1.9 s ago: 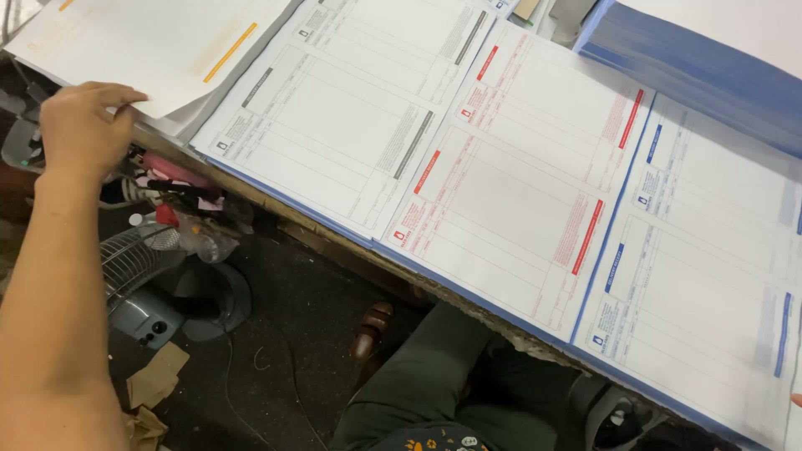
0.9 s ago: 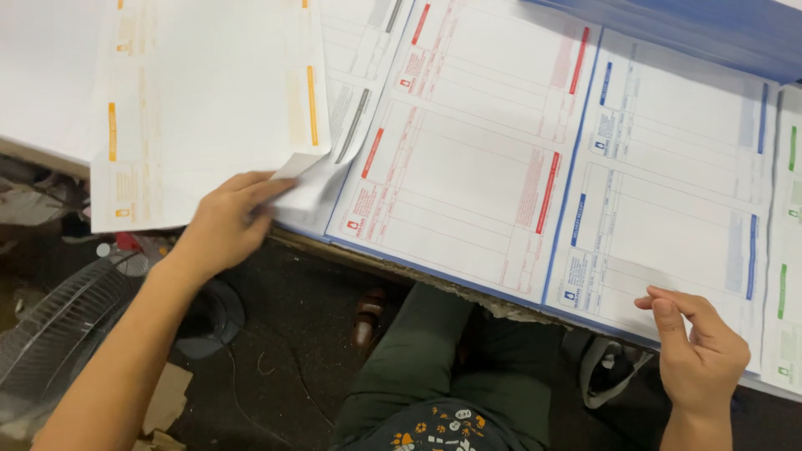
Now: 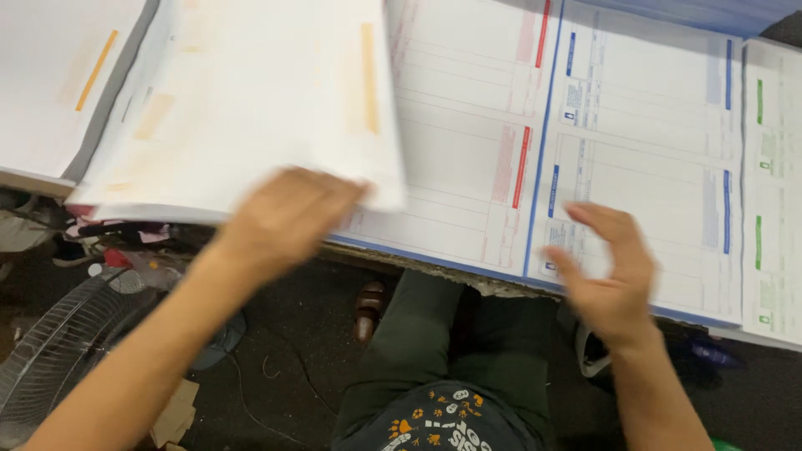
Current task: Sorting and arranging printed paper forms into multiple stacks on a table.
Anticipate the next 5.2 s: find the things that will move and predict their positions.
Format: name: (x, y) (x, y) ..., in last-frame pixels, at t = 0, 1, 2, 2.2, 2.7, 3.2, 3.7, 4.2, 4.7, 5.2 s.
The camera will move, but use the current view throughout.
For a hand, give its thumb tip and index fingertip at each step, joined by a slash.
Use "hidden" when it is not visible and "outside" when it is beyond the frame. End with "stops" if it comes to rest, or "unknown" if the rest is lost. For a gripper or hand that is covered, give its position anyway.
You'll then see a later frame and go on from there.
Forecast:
bundle of printed forms with orange-marked top sheet: (263, 81) (443, 82) (439, 92) (453, 125) (628, 152) (623, 158) (718, 151) outside outside outside
left hand: (347, 206)/(360, 183) (276, 195)/(254, 154) (282, 219)/(276, 187) (305, 222)/(304, 189) (326, 222)/(328, 191) (365, 227)/(371, 195) (410, 236)/(418, 206) (427, 240)/(439, 213) (425, 242)/(434, 215) (395, 232)/(402, 206)
right hand: (549, 248)/(575, 212) (480, 170)/(472, 115) (453, 169)/(448, 149) (448, 252)/(460, 239) (583, 283)/(594, 273) (623, 274)/(631, 272) (690, 272)/(693, 244) outside (735, 314)/outside outside

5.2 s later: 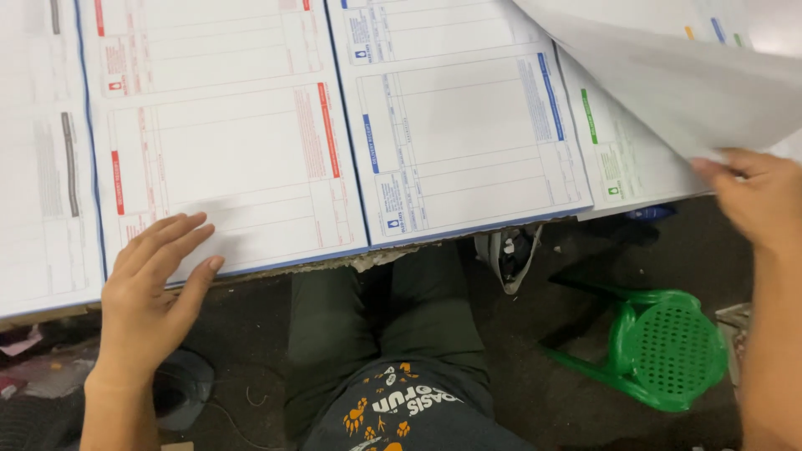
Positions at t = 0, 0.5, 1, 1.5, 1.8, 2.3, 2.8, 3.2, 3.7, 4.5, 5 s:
bundle of printed forms with orange-marked top sheet: (683, 69) (563, 78) (509, 102) (515, 99) (518, 90) (528, 70) (553, 65) (556, 70) (590, 64) (713, 77) (721, 82)
set of printed forms with orange-marked top sheet: outside outside outside outside outside outside (86, 147) (110, 124) (109, 130) (399, 90) (421, 81)
left hand: (217, 259)/(209, 229) (120, 286)/(95, 259) outside outside (74, 271)/(32, 257) (76, 262)/(60, 261) (291, 270)/(304, 250) (298, 255)/(296, 229) (254, 224)/(245, 222) (516, 211)/(517, 206) (521, 160)/(526, 137)
right hand: (714, 180)/(729, 182) (543, 194)/(506, 170) (531, 205)/(508, 188) (544, 206)/(521, 191) (556, 214)/(530, 199) (564, 208)/(541, 195) (574, 199)/(549, 183) (584, 191)/(567, 178) (615, 180)/(615, 161) (759, 155)/(771, 135) (753, 154)/(781, 128)

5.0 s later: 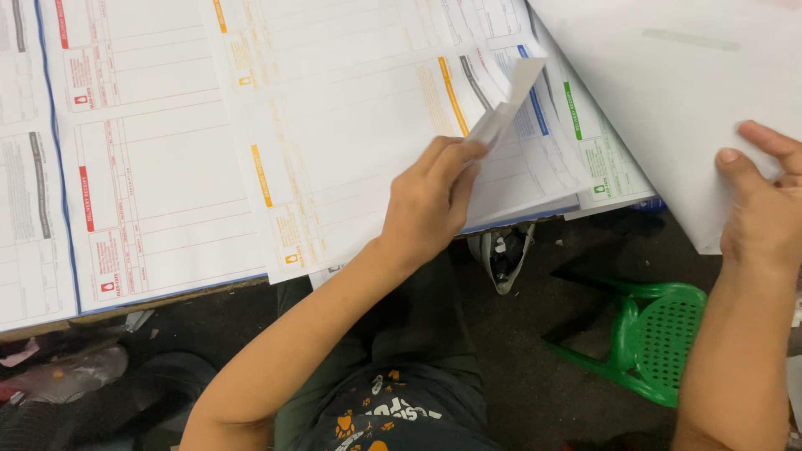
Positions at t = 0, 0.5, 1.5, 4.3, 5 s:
bundle of printed forms with orange-marked top sheet: (683, 81) (695, 39) (339, 43) (484, 104) (486, 107)
left hand: (474, 171)/(476, 148) (490, 244)/(510, 228) (344, 238)/(349, 209) outside outside
right hand: (720, 154)/(747, 127) (682, 135)/(699, 140) (457, 198)/(402, 179) (507, 226)/(493, 214) (512, 225)/(499, 211)

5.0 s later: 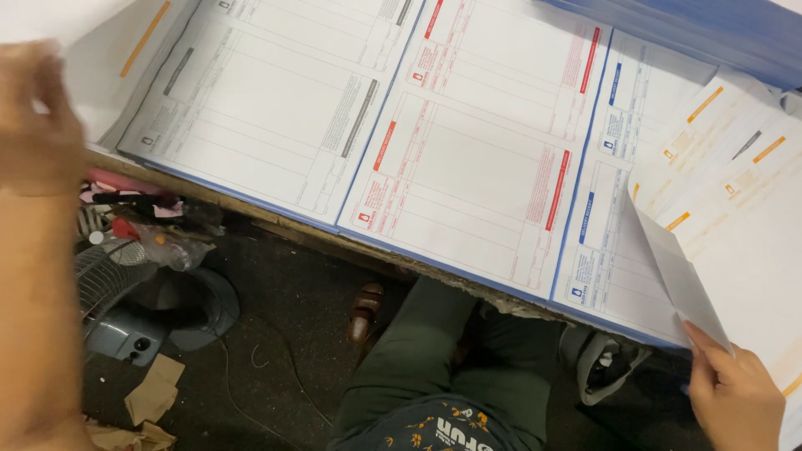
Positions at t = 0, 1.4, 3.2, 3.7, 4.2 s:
bundle of printed forms with orange-marked top sheet: (733, 238) (786, 242) hidden hidden hidden
set of printed forms with orange-marked top sheet: (56, 25) (461, 106) (661, 184) (692, 192) (680, 203)
left hand: (53, 96)/(51, 75) (473, 263)/(497, 248) (722, 302)/(702, 294) (725, 299)/(749, 286) (703, 369)/(706, 366)
right hand: (696, 347)/(690, 328) (736, 346)/(737, 327) unknown

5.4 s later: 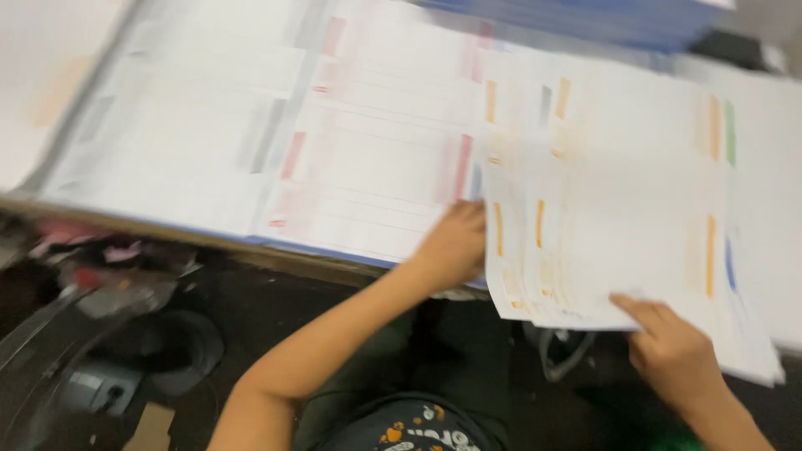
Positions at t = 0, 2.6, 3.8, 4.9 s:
bundle of printed forms with orange-marked top sheet: (620, 194) (602, 180) (498, 117) (492, 137)
left hand: (497, 252)/(506, 228) (387, 101)/(397, 86) (289, 67)/(288, 58) (290, 75)/(276, 47)
right hand: (636, 336)/(640, 338) (776, 123)/outside (757, 162)/(744, 157) (751, 161)/(778, 141)

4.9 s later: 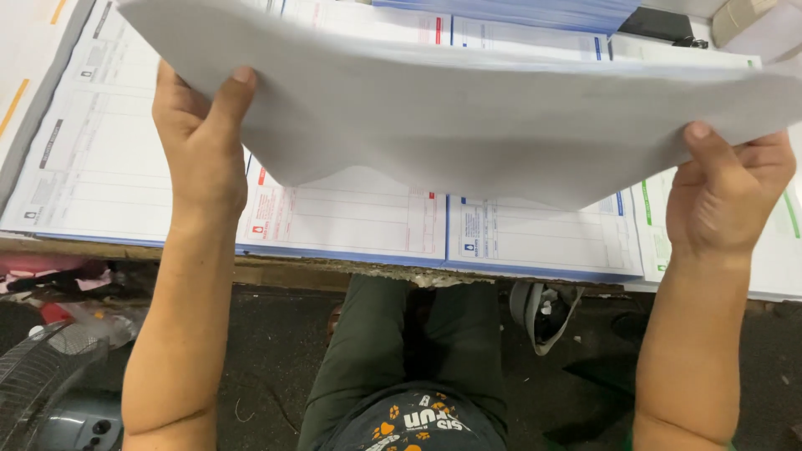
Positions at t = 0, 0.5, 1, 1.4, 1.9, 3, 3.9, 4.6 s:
bundle of printed forms with orange-marked top sheet: (457, 119) (459, 108) (464, 100) (454, 101) (538, 168) outside outside outside
left hand: (242, 72)/(223, 44) (247, 77)/(219, 31) (242, 74)/(231, 57) (260, 87)/(248, 56) (385, 108)/(381, 89) (549, 190)/(554, 173) (584, 216)/(598, 190) (461, 304)/(447, 315)
right hand: (698, 118)/(720, 96) (687, 133)/(709, 113) (709, 121)/(735, 100) (646, 144)/(647, 138) (665, 257)/(658, 250) outside outside unknown

